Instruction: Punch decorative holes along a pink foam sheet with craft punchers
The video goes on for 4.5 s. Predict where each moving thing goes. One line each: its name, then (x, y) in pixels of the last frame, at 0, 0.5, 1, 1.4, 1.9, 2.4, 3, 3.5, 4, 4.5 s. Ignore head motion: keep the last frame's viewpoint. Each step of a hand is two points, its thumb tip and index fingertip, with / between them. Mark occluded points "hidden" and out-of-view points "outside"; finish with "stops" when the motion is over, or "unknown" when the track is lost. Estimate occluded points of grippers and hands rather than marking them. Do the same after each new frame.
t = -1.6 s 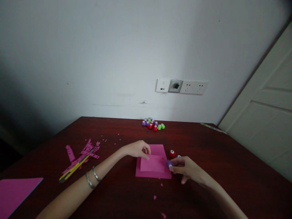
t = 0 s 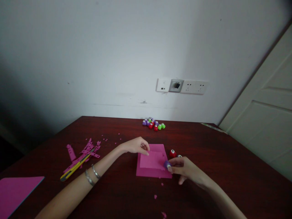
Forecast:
small pink foam sheet: (152, 160) (153, 160) (154, 158) (155, 158) (155, 160) (154, 164) (155, 167) stops
left hand: (150, 156)/(149, 154) (150, 155)/(150, 153) (151, 153)/(151, 151) (151, 153)/(151, 151) (152, 155)/(153, 153) (151, 160)/(150, 157) (158, 177)/(164, 159) (158, 176)/(163, 161) (158, 176)/(164, 161) (159, 180)/(165, 160)

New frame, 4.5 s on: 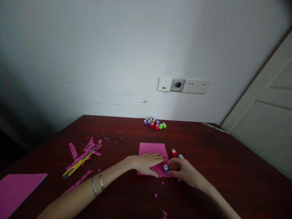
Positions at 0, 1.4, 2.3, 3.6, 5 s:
purple craft puncher: (166, 169) (166, 170) (166, 170) (165, 168) (188, 157)
left hand: (160, 179)/(166, 159) (167, 161)/(161, 165) (172, 169)/(163, 166) (155, 169)/(154, 154) (156, 169)/(153, 158)
right hand: (168, 173)/(167, 170) (163, 164)/(167, 165) (163, 164)/(162, 165) (167, 174)/(166, 169) (187, 160)/(192, 159)

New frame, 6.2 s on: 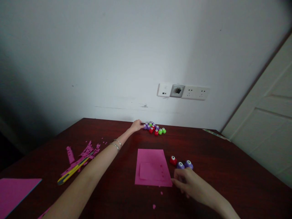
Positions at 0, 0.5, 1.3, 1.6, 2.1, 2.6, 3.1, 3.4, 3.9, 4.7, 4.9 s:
purple craft puncher: (145, 127) (144, 127) (148, 133) (150, 150) (159, 166) (162, 170) (172, 178) (172, 178) (171, 179) (172, 177) (173, 176)
left hand: (145, 127)/(143, 124) (146, 130)/(145, 128) (149, 137)/(147, 132) (150, 155)/(150, 148) (159, 172)/(160, 164) (160, 176)/(164, 166) (149, 163)/(148, 159) (149, 170)/(148, 160) (149, 172)/(147, 164) (151, 164)/(150, 162) (152, 164)/(150, 162)
right hand: (173, 179)/(178, 187) (173, 179)/(177, 186) (169, 178)/(170, 185) (167, 176)/(167, 182) (162, 172)/(163, 164) (162, 174)/(163, 173) (172, 182)/(175, 187) (172, 183)/(175, 188) (172, 183)/(176, 189) (172, 181)/(176, 186) (172, 179)/(176, 185)

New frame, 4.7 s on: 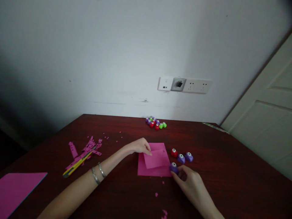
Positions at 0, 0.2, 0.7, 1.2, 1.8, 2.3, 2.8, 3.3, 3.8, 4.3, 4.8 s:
small pink foam sheet: (156, 159) (156, 159) (157, 159) (157, 159) (158, 161) (158, 163) (156, 164) stops
purple craft puncher: (174, 168) (174, 167) (174, 166) (174, 167) (172, 167) (169, 169) (168, 170) stops
left hand: (153, 156)/(151, 155) (153, 157)/(152, 155) (154, 157)/(152, 156) (154, 157)/(153, 155) (156, 159)/(155, 157) (156, 161)/(155, 158) (155, 163)/(158, 153) (158, 174)/(167, 162) (158, 175)/(169, 163) (162, 162)/(167, 156) (161, 157)/(163, 157)
right hand: (174, 171)/(177, 176) (173, 170)/(177, 175) (174, 170)/(177, 175) (173, 171)/(177, 175) (172, 171)/(175, 176) (169, 173)/(172, 178) (166, 175)/(172, 178) (170, 176)/(170, 176) (169, 175)/(170, 176) (170, 173)/(173, 173) (169, 168)/(169, 164)

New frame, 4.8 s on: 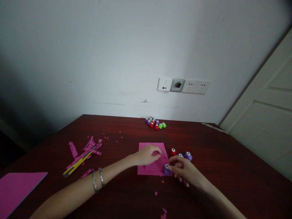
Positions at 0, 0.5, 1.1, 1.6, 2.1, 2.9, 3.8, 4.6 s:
left hand: (160, 157)/(163, 156) (155, 164)/(165, 159) (154, 163)/(167, 160) (165, 160)/(163, 160) (171, 171)/(164, 166) (170, 170)/(165, 167) (155, 170)/(155, 159) (155, 169)/(157, 158)
right hand: (168, 167)/(168, 163) (168, 174)/(166, 166) (168, 174)/(166, 167) (166, 165)/(168, 165) (163, 165)/(168, 165) (162, 165)/(164, 165) (166, 163)/(172, 162) (166, 173)/(168, 177)

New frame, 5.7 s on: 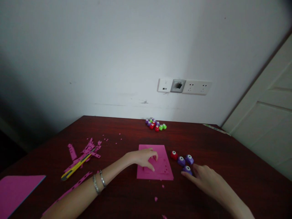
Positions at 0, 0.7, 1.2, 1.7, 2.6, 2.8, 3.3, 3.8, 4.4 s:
purple craft puncher: (147, 121) (147, 121) hidden hidden (155, 134) (158, 142) (159, 152) (162, 162) (170, 166)
left hand: (155, 173)/(157, 162) (143, 127)/(144, 125) unknown
right hand: (185, 170)/(194, 177) (168, 180)/(171, 189) (169, 179)/(174, 189) (170, 178)/(175, 188) (169, 178)/(174, 189) (169, 178)/(175, 190) (170, 169)/(169, 168) (162, 165)/(164, 165) (170, 169)/(173, 175)

